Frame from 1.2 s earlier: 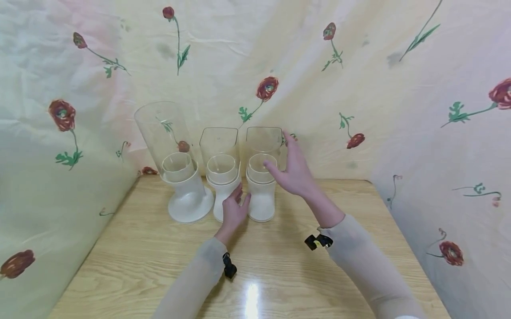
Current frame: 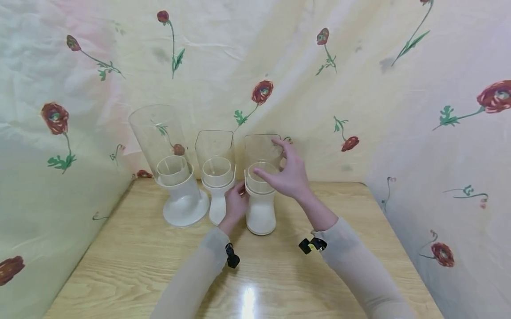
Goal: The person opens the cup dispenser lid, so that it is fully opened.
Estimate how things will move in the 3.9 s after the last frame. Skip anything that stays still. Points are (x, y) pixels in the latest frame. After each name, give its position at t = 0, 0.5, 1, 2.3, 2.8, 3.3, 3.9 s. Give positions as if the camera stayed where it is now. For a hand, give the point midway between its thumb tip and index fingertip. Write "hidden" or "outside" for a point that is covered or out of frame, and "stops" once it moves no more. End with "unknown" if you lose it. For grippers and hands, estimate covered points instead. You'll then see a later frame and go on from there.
white cup dispenser base: (260, 198) (263, 204) (264, 217) (261, 240) (262, 240) stops
clear plastic dispenser lid: (263, 159) (266, 164) (268, 174) (263, 197) (264, 198) (266, 200) (268, 202)
left hand: (257, 185) (260, 189) (257, 204) (251, 231) (252, 234) (253, 231) (255, 237)
right hand: (271, 155) (275, 159) (279, 170) (279, 197) (280, 201) (286, 197) (289, 190)

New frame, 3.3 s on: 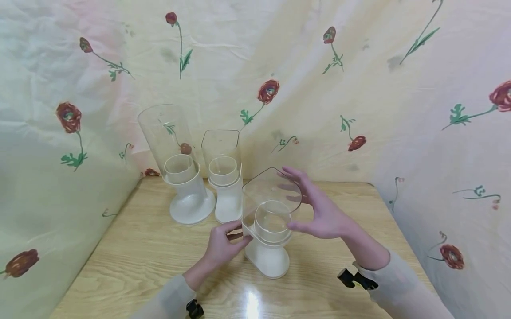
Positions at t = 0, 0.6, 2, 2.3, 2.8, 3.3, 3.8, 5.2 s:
left hand: (259, 230) (260, 235) (261, 238) (261, 238) (271, 223) (274, 225) stops
right hand: (292, 196) (294, 189) (300, 183) (297, 185) (274, 188) (269, 195) (268, 200) (291, 208)

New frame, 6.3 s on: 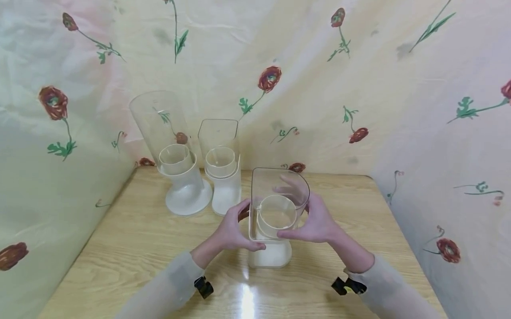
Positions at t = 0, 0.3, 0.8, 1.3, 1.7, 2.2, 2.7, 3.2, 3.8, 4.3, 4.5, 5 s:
clear plastic dispenser lid: (279, 199) (279, 199) (281, 200) (280, 198) (280, 198) (279, 197) (280, 194) (282, 189) (302, 163) (325, 155) (325, 156) (325, 162)
left hand: (273, 223) (273, 224) (274, 224) (274, 225) (273, 224) (273, 222) (272, 223) (271, 224) (270, 216) (265, 215) (263, 216) (255, 211)
right hand: (287, 205) (287, 205) (287, 206) (287, 204) (287, 206) (281, 197) (277, 191) (279, 190) (309, 143) (334, 135) (334, 136) (331, 144)

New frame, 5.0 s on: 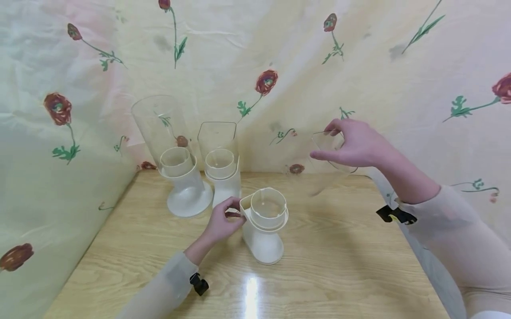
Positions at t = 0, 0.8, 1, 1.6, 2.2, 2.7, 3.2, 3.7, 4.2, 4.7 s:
white cup dispenser base: (265, 225) (264, 221) (263, 222) (263, 213) (263, 208) (263, 206) (265, 201) (266, 195) (266, 190) (266, 187)
clear plastic dispenser lid: (321, 161) (325, 171) (324, 174) (316, 183) (314, 190) (313, 192) (311, 193) stops
left hand: (254, 211) (257, 205) (259, 205) (261, 196) (261, 192) (262, 191) (262, 186) (262, 183) (263, 178) (263, 176)
right hand: (327, 144) (330, 154) (328, 157) (322, 162) (320, 168) (319, 174) (315, 174) (311, 176) stops

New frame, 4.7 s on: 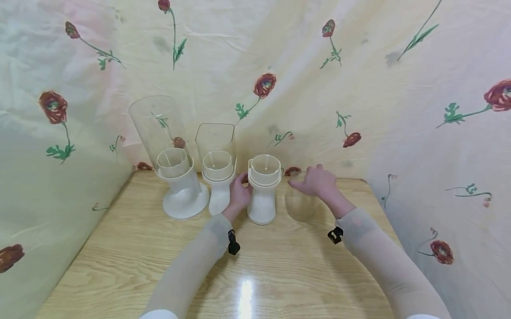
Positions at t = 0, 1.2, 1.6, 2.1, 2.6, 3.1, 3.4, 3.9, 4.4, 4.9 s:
white cup dispenser with clear lid: (218, 170) (218, 170) (218, 170) (218, 170) (218, 171) (219, 173) (220, 173) (225, 181) (236, 199) (254, 217)
left hand: (260, 178) (261, 178) (246, 190) (220, 187) (220, 181) (220, 178) (221, 178) (223, 183) (228, 194) (245, 214)
right hand: (308, 180) (308, 175) (314, 158) (279, 139) (237, 138) (229, 144) (229, 147) (238, 152) (256, 172) (275, 193)

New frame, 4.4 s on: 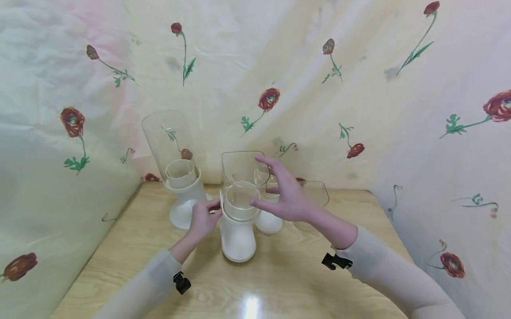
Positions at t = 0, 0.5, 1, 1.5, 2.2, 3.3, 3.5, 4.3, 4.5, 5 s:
white cup dispenser with clear lid: (241, 207) (259, 226) (271, 239) (274, 240) (275, 238) (277, 236) (278, 234) stops
left hand: (234, 203) (251, 223) (263, 233) (264, 236) stops
right hand: (261, 180) (280, 200) (293, 213) (297, 216) (299, 211) (303, 213) (304, 212) (306, 205) (306, 203) (308, 197)

